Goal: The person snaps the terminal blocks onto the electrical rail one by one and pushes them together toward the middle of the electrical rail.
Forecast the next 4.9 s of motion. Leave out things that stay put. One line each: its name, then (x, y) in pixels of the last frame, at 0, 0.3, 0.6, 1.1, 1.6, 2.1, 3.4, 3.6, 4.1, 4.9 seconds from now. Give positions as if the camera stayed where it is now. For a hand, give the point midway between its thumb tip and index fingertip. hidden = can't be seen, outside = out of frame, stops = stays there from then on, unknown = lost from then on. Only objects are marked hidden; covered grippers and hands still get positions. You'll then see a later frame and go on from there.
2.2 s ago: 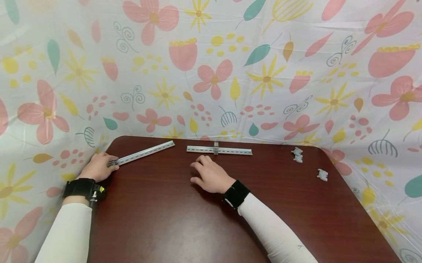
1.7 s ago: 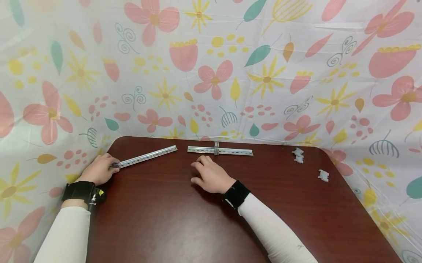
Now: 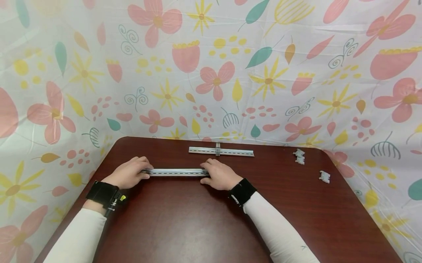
slotted metal rail: (175, 172) (183, 174) (195, 175) (210, 180) (218, 186) (218, 188) (221, 188) stops
left hand: (157, 174) (164, 174) (176, 175) (191, 181) (199, 187) stops
right hand: (207, 174) (214, 177) (226, 179) (241, 184) (251, 192) (253, 193) (256, 188) (271, 178) (310, 167) (323, 173)

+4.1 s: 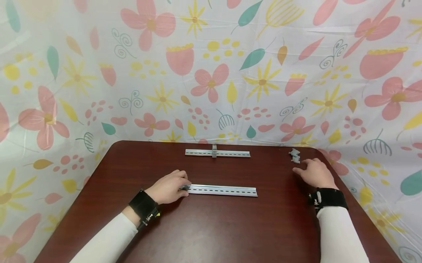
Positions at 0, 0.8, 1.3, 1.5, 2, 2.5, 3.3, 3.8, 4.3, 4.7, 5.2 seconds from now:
gray terminal block: hidden hidden hidden hidden hidden (305, 167) (277, 160) (255, 163) (238, 168) (225, 176) (217, 180)
right hand: (305, 166) (318, 171) (322, 173) (322, 173) (319, 177) (307, 167) (278, 160) (259, 163) (242, 169) (229, 178) (221, 183)

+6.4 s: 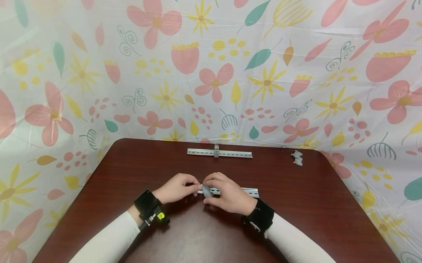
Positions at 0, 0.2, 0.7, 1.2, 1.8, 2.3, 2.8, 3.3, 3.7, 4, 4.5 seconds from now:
right hand: (209, 195) (209, 195) (212, 186) (213, 192) (219, 190) (220, 183) (215, 182) (213, 185) (213, 188) stops

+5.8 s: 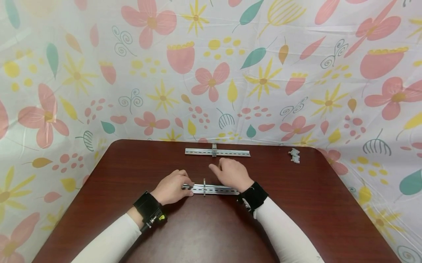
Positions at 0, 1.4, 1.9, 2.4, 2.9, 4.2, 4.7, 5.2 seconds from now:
gray terminal block: (295, 159) hidden hidden hidden hidden (292, 158) (286, 156) (279, 155)
gray terminal block: (294, 152) hidden hidden hidden hidden (290, 154) (287, 154) (286, 155)
right hand: (223, 171) (280, 153) (291, 152) (295, 152) (299, 155) (303, 165) (296, 164) (289, 162)

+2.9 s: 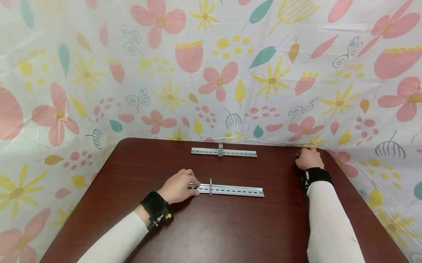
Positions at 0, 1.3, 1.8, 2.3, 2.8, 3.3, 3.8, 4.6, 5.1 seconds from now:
gray terminal block: hidden (300, 159) (294, 158) (287, 156) (271, 153) (257, 153) (241, 156) (212, 172) (208, 177)
left hand: (206, 190) (206, 189) (206, 190) (206, 190) (206, 189) (206, 189) (206, 183) (208, 176) (210, 180)
right hand: (307, 156) (311, 167) (304, 166) (297, 163) (280, 154) (265, 155) (250, 159) (221, 175) (217, 179)

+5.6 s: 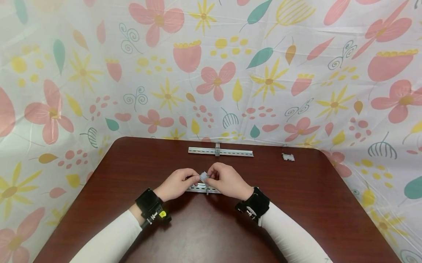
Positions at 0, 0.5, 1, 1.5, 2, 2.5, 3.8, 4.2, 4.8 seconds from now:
gray terminal block: (204, 178) (205, 181) (206, 181) (211, 178) (215, 181) (215, 185) (214, 188) stops
left hand: (205, 180) (206, 182) (207, 183) (206, 181) (204, 186) (203, 188) stops
right hand: (213, 179) (213, 180) (212, 183) (220, 178) (226, 177) (224, 179) (221, 185) (220, 187) (221, 189)

